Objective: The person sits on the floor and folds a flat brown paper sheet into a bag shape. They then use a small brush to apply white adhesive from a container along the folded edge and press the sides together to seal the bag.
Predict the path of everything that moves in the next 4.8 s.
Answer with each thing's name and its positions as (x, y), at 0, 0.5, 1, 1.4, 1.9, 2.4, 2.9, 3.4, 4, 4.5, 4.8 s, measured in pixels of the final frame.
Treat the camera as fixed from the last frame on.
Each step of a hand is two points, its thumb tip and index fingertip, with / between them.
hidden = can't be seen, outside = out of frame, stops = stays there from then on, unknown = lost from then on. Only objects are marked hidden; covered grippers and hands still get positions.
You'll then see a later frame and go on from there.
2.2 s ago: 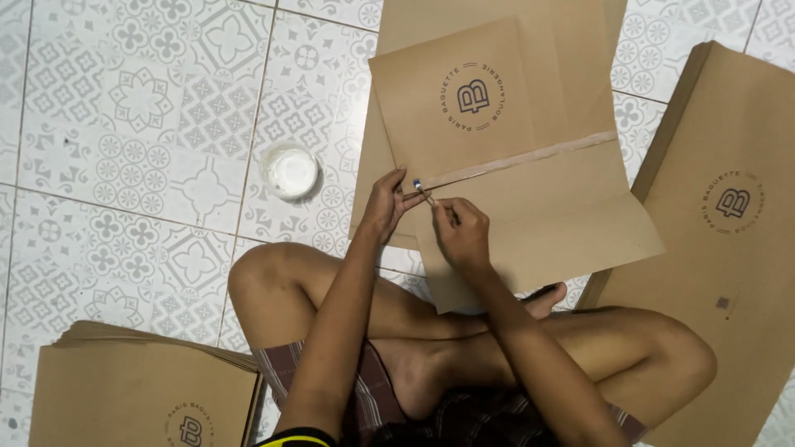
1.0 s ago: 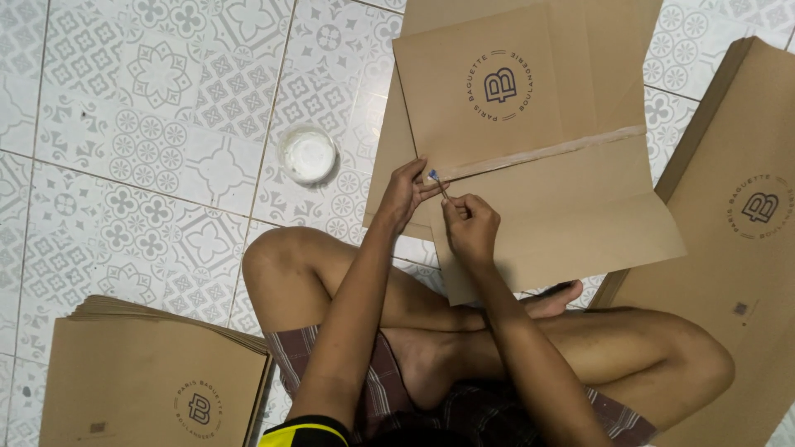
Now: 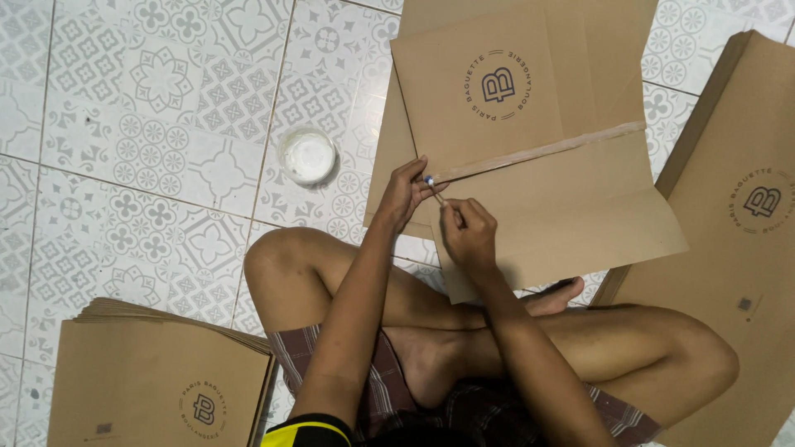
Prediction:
brown paper bag sheet with logo: (537, 144) (537, 145) (535, 146) (535, 145) (534, 145) (534, 147) (531, 144) (531, 144) (532, 144) (515, 147) (521, 145)
small glue brush: (439, 195) (450, 189) (472, 183) (484, 180) (538, 160) (603, 151) (641, 143) (569, 162) (496, 180) (358, 171) (334, 164)
left hand: (425, 160)/(435, 160) (426, 160)/(435, 158) (424, 161)/(433, 162) (424, 161)/(433, 163) (418, 161)/(427, 162) (417, 158)/(425, 161) (415, 158)/(423, 160) (417, 156)/(423, 155) (421, 153)/(433, 152) (396, 194)/(390, 175) (423, 246)/(418, 245)
right hand: (448, 203)/(445, 206) (460, 200)/(458, 201) (482, 195)/(479, 196) (495, 191)/(491, 194) (550, 174)/(546, 174) (616, 160)/(611, 164) (652, 157)/(647, 159) (579, 172)/(577, 173) (507, 191)/(505, 191) (366, 179)/(364, 176) (341, 171)/(347, 163)

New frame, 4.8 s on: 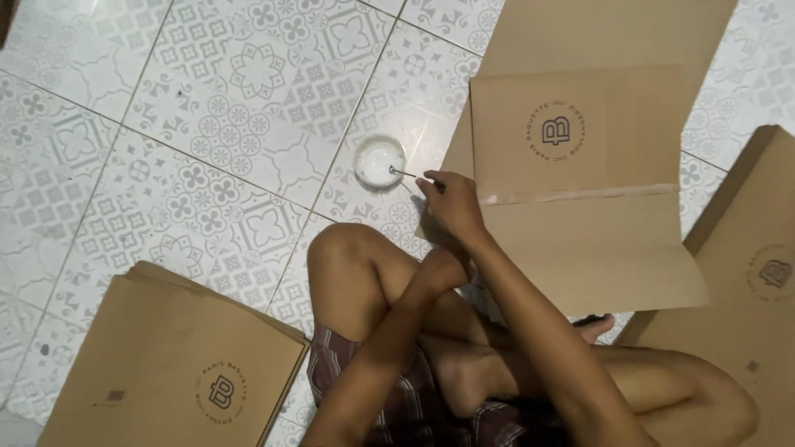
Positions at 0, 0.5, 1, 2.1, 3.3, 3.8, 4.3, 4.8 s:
brown paper bag sheet with logo: (579, 186) (589, 185) (561, 183) (552, 210) (554, 208) (554, 210) (561, 188) (556, 185)
left hand: (470, 264)/(463, 262) (492, 262)/(508, 254) (440, 220)/(441, 210) (451, 222)/(433, 199) (443, 209)/(433, 200) (444, 208)/(434, 201) (451, 178)/(443, 169) (449, 185)/(444, 178)
right hand: (420, 180)/(424, 173) (678, 277)/(665, 271) (653, 292)/(676, 264) (626, 276)/(650, 264) (643, 264)/(654, 258) (646, 266)/(657, 261) (644, 246)/(657, 239) (631, 243)/(642, 239)

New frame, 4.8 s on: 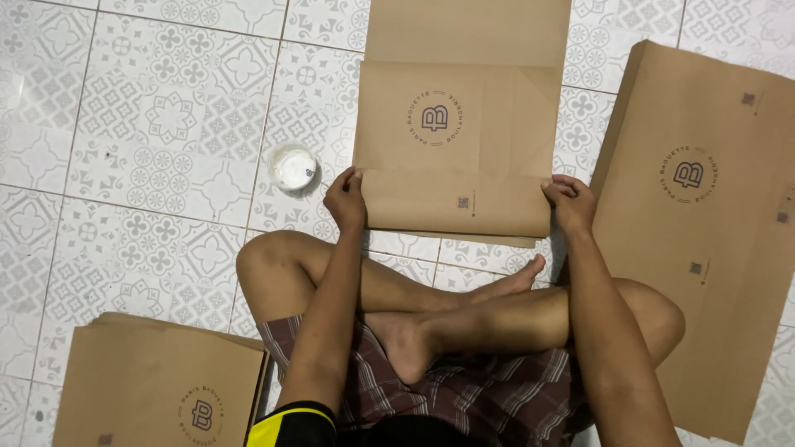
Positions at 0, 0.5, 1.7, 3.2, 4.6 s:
left hand: (358, 175)/(352, 169) (358, 176)/(353, 172) (426, 200)/(421, 177) (398, 186)/(376, 165) (426, 194)/(432, 171)
right hand: (544, 184)/(554, 178) (545, 184)/(554, 178) (488, 201)/(495, 182) (502, 190)/(521, 169) (460, 200)/(474, 172)

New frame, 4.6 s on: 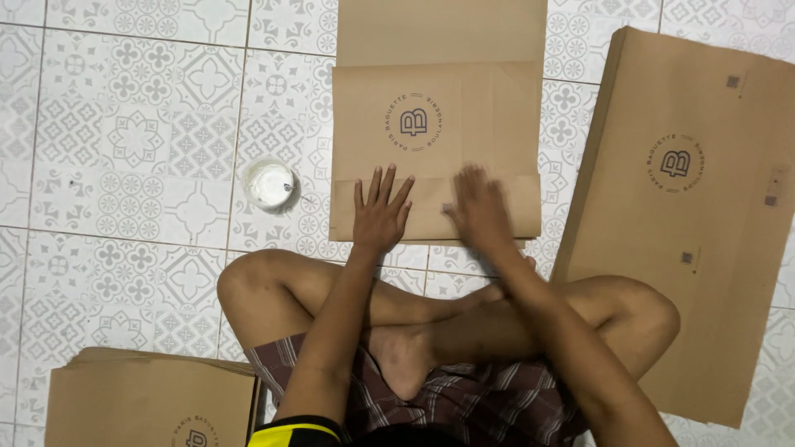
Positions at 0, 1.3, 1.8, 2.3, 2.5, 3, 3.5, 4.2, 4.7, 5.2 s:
brown paper bag sheet with logo: (436, 151) (436, 153) (435, 139) (428, 123) stops
left hand: (410, 203)/(414, 178) (390, 204)/(381, 177) (343, 188)/(331, 161) (400, 183)/(392, 153) (393, 186)/(390, 156) (384, 182)/(379, 152) (353, 172)/(348, 150) (473, 193)/(473, 160) (366, 179)/(355, 149) (368, 179)/(357, 148)
right hand: (444, 207)/(457, 176) (495, 215)/(511, 178) (487, 198)/(506, 164) (429, 181)/(446, 150) (357, 187)/(369, 156) (443, 186)/(455, 149) (493, 176)/(514, 143) (493, 175)/(513, 143) (493, 175)/(513, 144) (363, 196)/(372, 159)

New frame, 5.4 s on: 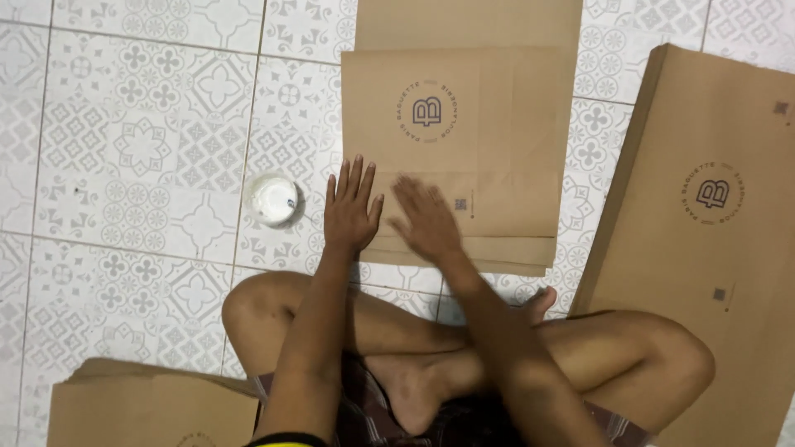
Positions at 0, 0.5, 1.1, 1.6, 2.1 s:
brown paper bag sheet with logo: (452, 143) (450, 143) (471, 149) (446, 191) (445, 179)
left hand: (382, 196)/(373, 164) (378, 194)/(365, 164) (401, 230)/(397, 194) (389, 233)/(351, 200) (393, 241)/(373, 216)
right hand: (387, 219)/(392, 184) (510, 201)/(530, 171) (520, 222)/(549, 193) (470, 291)/(471, 264) (560, 208)/(569, 202)

